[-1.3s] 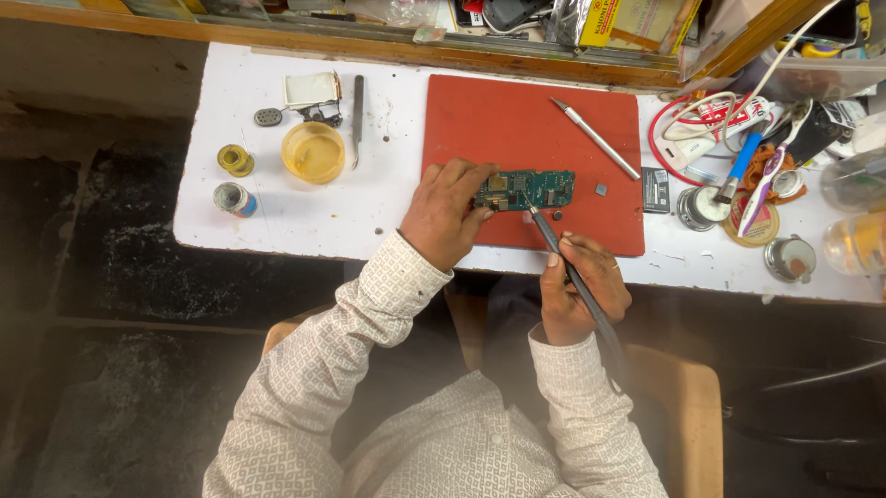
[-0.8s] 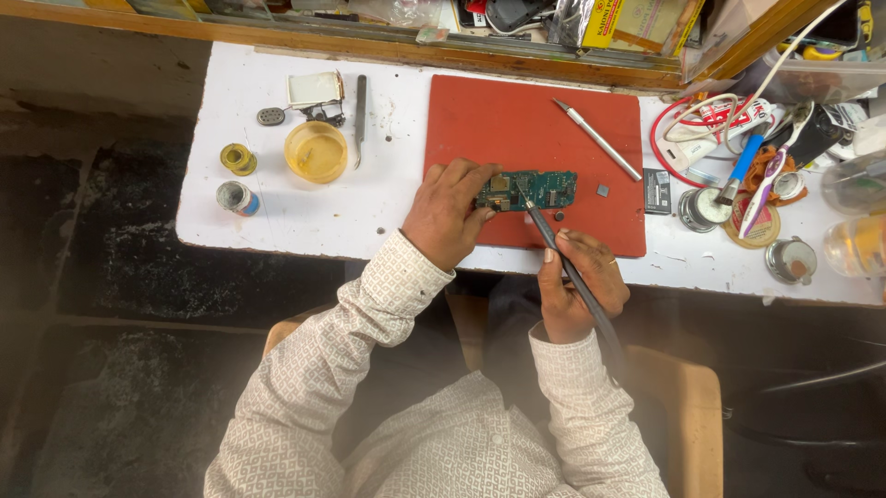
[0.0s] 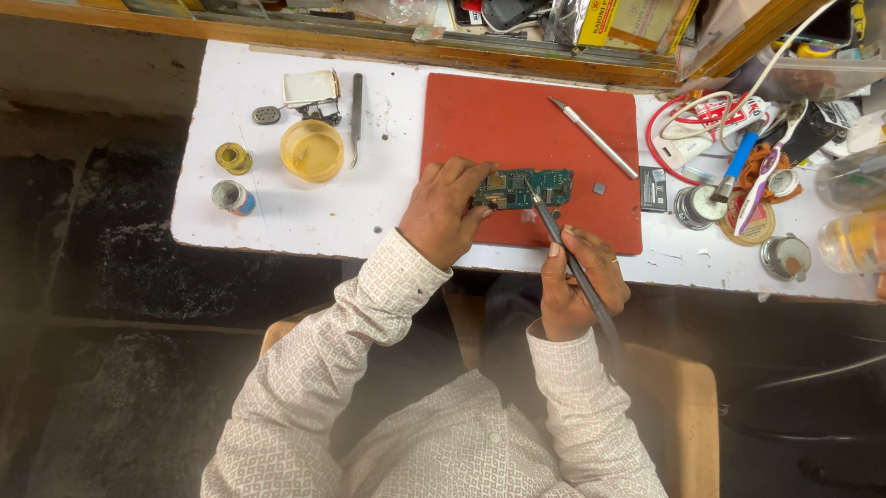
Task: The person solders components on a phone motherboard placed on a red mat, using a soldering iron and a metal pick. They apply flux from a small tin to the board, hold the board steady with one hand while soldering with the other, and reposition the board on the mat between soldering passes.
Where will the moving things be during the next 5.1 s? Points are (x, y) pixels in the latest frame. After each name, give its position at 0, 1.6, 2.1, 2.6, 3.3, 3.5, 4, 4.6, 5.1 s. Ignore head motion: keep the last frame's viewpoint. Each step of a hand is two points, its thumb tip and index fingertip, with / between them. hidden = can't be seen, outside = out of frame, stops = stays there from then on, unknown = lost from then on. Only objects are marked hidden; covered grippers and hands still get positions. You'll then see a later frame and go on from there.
black-handled soldering iron: (570, 259) hidden hidden hidden (582, 376) (635, 287) (688, 385) (572, 263) (564, 262)
right hand: (557, 243)/(568, 233) (774, 288)/(754, 297) (779, 384)/(778, 379) (681, 399)/(702, 383) (572, 363)/(592, 312) (625, 294)/(642, 271) (704, 448)/(716, 419) (561, 246)/(568, 237) (549, 243)/(557, 235)

